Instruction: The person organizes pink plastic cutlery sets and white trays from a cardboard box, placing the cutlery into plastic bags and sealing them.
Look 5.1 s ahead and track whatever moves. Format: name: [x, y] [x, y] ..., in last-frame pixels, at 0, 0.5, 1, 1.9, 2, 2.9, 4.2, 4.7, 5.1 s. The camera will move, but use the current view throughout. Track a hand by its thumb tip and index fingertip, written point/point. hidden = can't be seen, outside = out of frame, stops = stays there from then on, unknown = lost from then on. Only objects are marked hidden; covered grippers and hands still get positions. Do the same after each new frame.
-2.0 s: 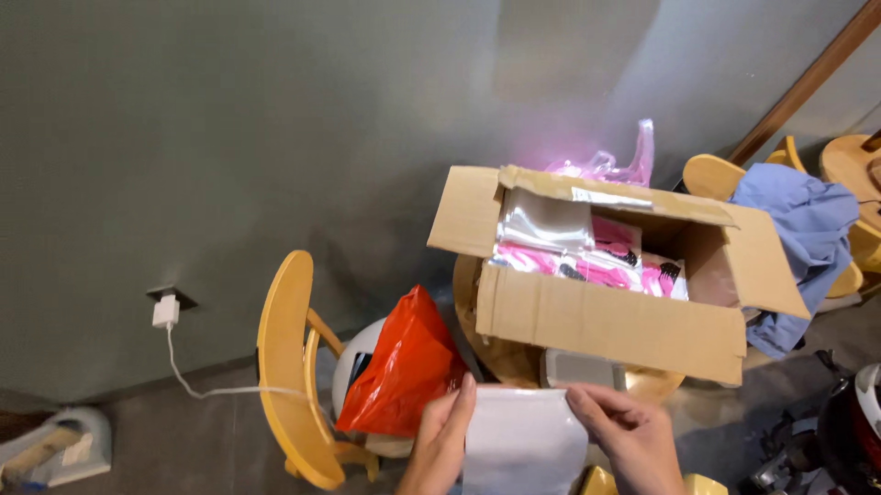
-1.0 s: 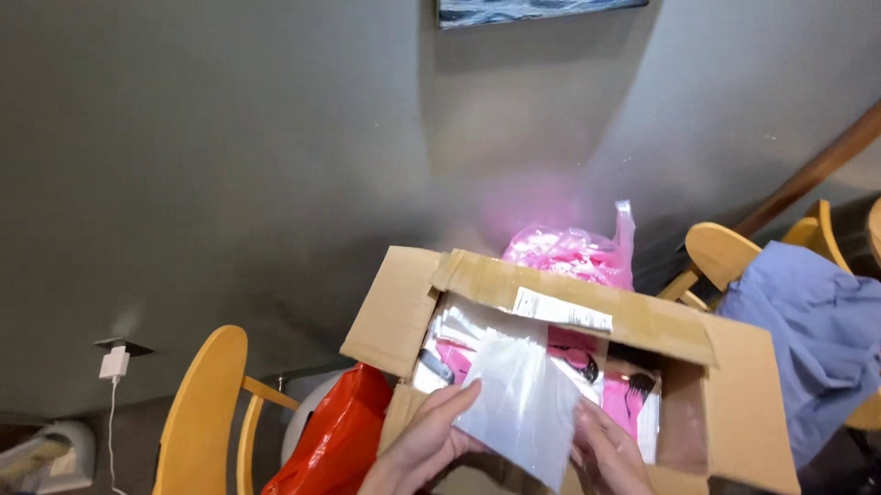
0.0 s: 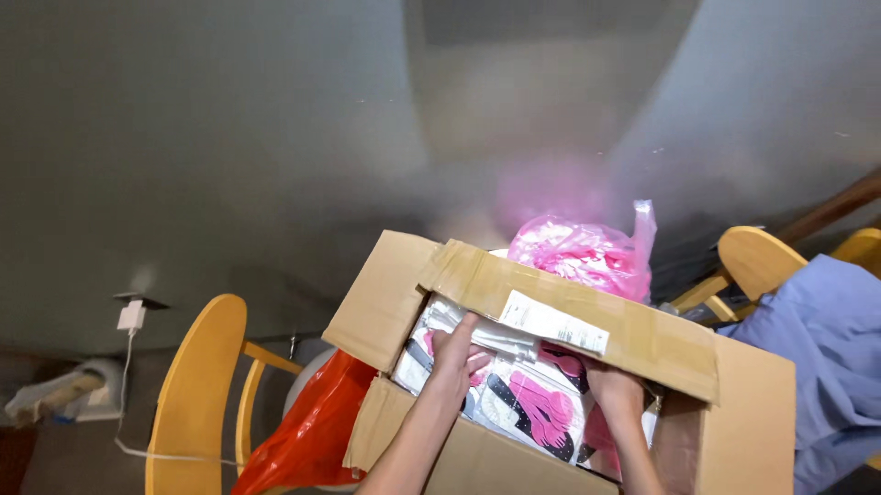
stack of clear bags with white inserts: [485, 331] [489, 299] [489, 312] [467, 325] stops
clear plastic bag with white insert: hidden [555, 337] [575, 354] [513, 424] [505, 428] [507, 433] [523, 438] [533, 446] [529, 453]
left hand: [473, 312]/[446, 332] [477, 285]/[458, 278] [474, 297]/[462, 297] [511, 393]/[490, 364] [506, 406]/[492, 370] [514, 433]/[519, 406] [521, 456]/[528, 438] [512, 476]/[528, 425] [510, 444]/[523, 419]
right hand: [553, 321]/[573, 342] [555, 351]/[594, 356] [584, 362]/[609, 370] outside/[497, 436] [541, 452]/[561, 413] [561, 424]/[573, 414] [600, 445]/[591, 444] [628, 453]/[616, 452] [614, 446]/[592, 437]

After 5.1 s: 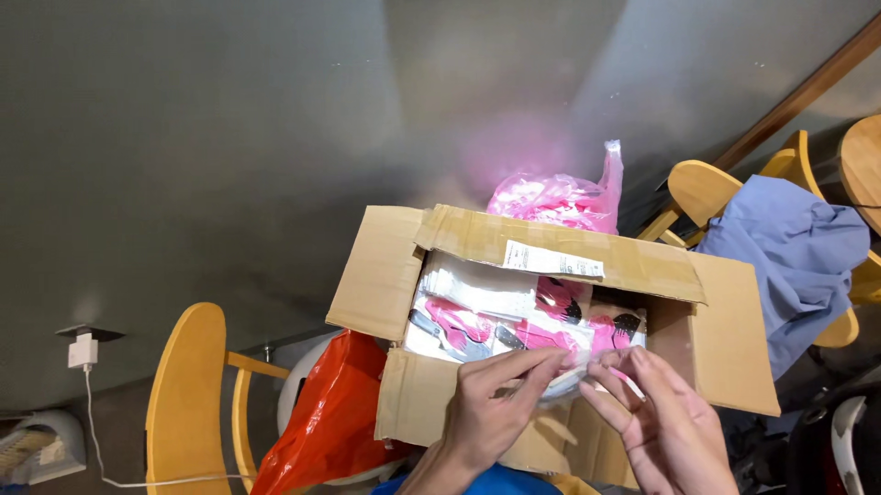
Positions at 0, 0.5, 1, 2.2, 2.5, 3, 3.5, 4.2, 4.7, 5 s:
clear plastic bag with white insert: [567, 378] [536, 355] [537, 352] [508, 352] [480, 348] [173, 427] outside [157, 448] [387, 377] [500, 391]
black plastic cake server: hidden [518, 340] [562, 376] [570, 348] [625, 338] [325, 414] hidden hidden hidden hidden
white paper trays: hidden hidden [540, 352] [508, 352] [477, 347] [174, 430] outside [158, 450] [384, 374] [498, 388]
bunch of pink plastic cutlery: hidden [515, 352] [517, 357] [491, 355] [466, 354] [165, 447] outside [146, 469] [370, 385] [483, 390]
red plastic bag: [330, 417] [330, 417] [330, 417] [330, 417] [330, 417] [330, 417] [305, 435] [320, 412] stops
left hand: [556, 369]/[562, 344] [596, 381]/[599, 366] [467, 313]/[447, 290] [444, 332]/[440, 328] [413, 333]/[439, 329] [74, 488]/[114, 443] outside [57, 494]/[106, 463] [296, 361]/[339, 339] [421, 346]/[444, 338]
right hand: [637, 356]/[614, 354] [575, 388]/[568, 367] [598, 367]/[623, 338] [634, 356]/[625, 349] [701, 342]/[683, 357] [366, 397]/[363, 400] [296, 388]/[296, 395] [304, 397]/[298, 404] [503, 377]/[484, 355] [580, 414]/[573, 391]

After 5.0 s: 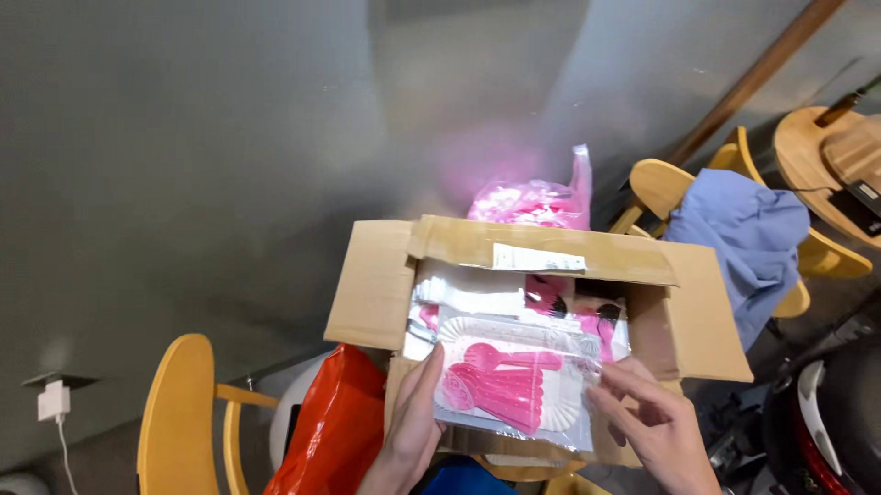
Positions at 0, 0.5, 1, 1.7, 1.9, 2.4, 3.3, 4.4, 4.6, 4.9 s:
clear plastic bag with white insert: [515, 384] [539, 375] [527, 378] [449, 361] [402, 322] [478, 230] [484, 255] [383, 266] [298, 314] [280, 397]
white paper trays: [512, 381] [538, 373] [531, 377] [590, 360] [606, 344] [619, 245] [560, 207] [699, 447] outside [545, 458]
bunch of pink plastic cutlery: [498, 385] [525, 384] [523, 391] [582, 366] [599, 353] [613, 256] hidden hidden hidden hidden
left hand: [437, 348]/[454, 340] [468, 349]/[461, 346] [457, 349]/[474, 341] [390, 338]/[383, 331] [372, 285]/[374, 274] [520, 192]/[507, 189] [498, 206]/[486, 201] [383, 173]/[385, 178] [291, 228]/[291, 234] [261, 322]/[275, 323]
right hand: [590, 396]/[581, 376] [596, 388]/[588, 368] [583, 381]/[582, 386] [634, 358]/[630, 363] [649, 345]/[647, 349] [665, 249]/[656, 251] [595, 210]/[589, 211] [738, 439]/[739, 418] outside [587, 450]/[590, 440]

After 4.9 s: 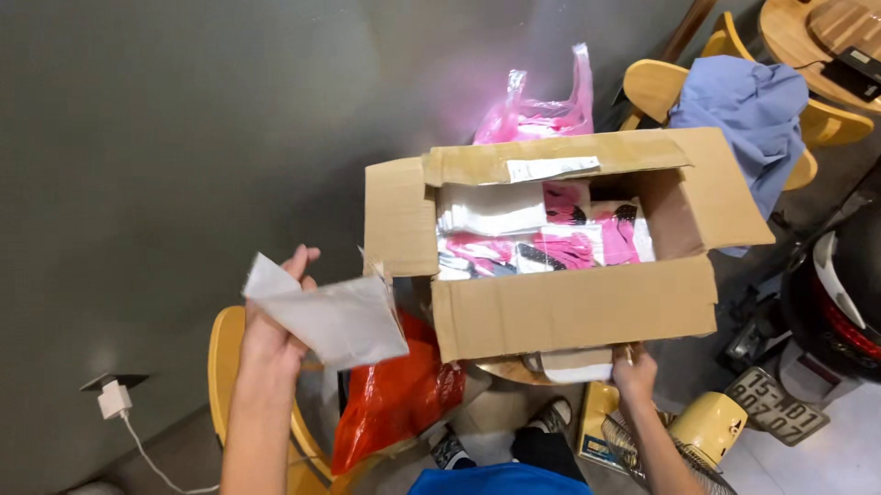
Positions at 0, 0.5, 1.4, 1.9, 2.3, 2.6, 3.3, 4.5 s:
clear plastic bag with white insert: [333, 316] [326, 441] [430, 426] [473, 408] [523, 381] [586, 396] [563, 332] [580, 336]
white paper trays: [578, 364] [558, 353] [542, 353] [570, 355] hidden hidden hidden hidden
left hand: [302, 249]/[314, 252] [273, 372]/[295, 366] [371, 361]/[380, 355] [417, 331]/[426, 326] [494, 307]/[498, 302] [561, 315]/[568, 304] [528, 303]/[547, 303] [547, 308]/[557, 302]
right hand: [616, 349]/[618, 341] [603, 345]/[607, 341] [550, 370]/[547, 334] [522, 401]/[506, 393] [582, 357]/[557, 310] [623, 375]/[585, 338] [607, 307]/[597, 303] [665, 289]/[628, 316]

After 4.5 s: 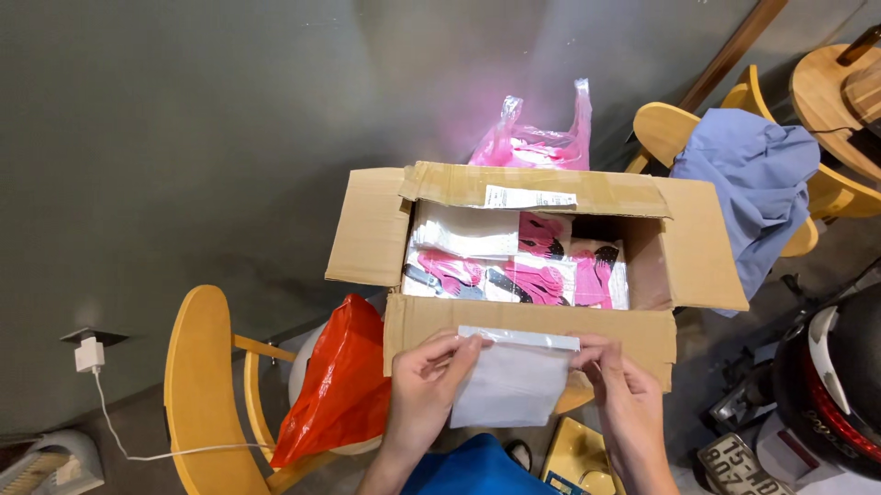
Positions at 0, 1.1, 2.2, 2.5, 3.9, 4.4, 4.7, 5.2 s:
clear plastic bag with white insert: [512, 377] [537, 377] [526, 411] [527, 385] [517, 382] [521, 387] [522, 388] [522, 412]
left hand: [477, 344]/[492, 339] [487, 347]/[484, 334] [504, 390]/[512, 359] [491, 377]/[505, 358] [479, 360]/[479, 349] [479, 360]/[474, 334] [483, 370]/[476, 338] [489, 384]/[492, 353]
right hand: [609, 343]/[571, 364] [589, 346]/[586, 339] [586, 347]/[575, 347] [577, 358]/[572, 349] [582, 356]/[574, 363] [577, 366]/[576, 348] [583, 364]/[576, 356] [585, 352]/[573, 350]

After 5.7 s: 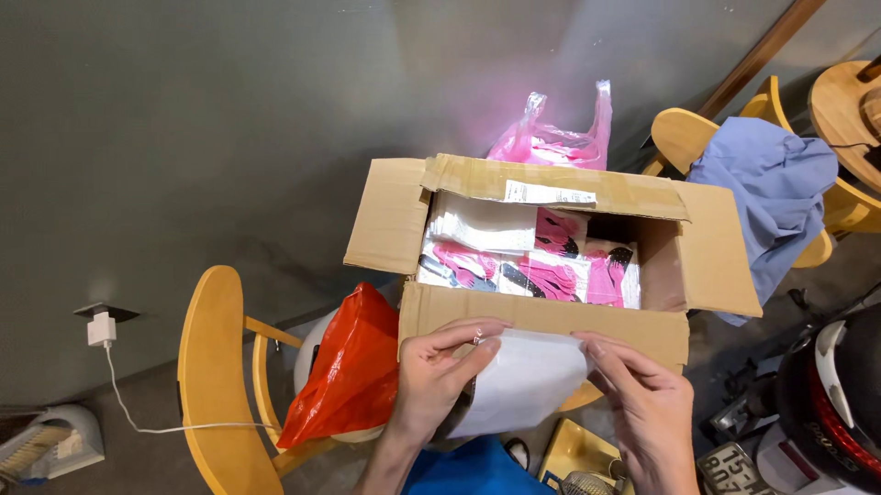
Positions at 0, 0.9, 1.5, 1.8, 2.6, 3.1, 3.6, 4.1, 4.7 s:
clear plastic bag with white insert: [523, 381] [531, 377] [528, 374] [530, 371] [529, 372] [526, 370] [527, 366] [532, 378] [543, 389]
left hand: [496, 346]/[501, 328] [484, 326]/[501, 333] [499, 339]/[506, 335] [495, 335]/[492, 325] [492, 333]/[480, 318] [490, 330]/[471, 316] [484, 326]/[473, 305] [502, 336]/[510, 335] [536, 371]/[531, 359]
right hand: [594, 347]/[584, 345] [593, 358]/[587, 371] [597, 355]/[585, 361] [593, 359]/[589, 353] [591, 354]/[592, 351] [588, 349]/[602, 340] [583, 368]/[587, 349] [581, 367]/[582, 351] [555, 377]/[563, 345]

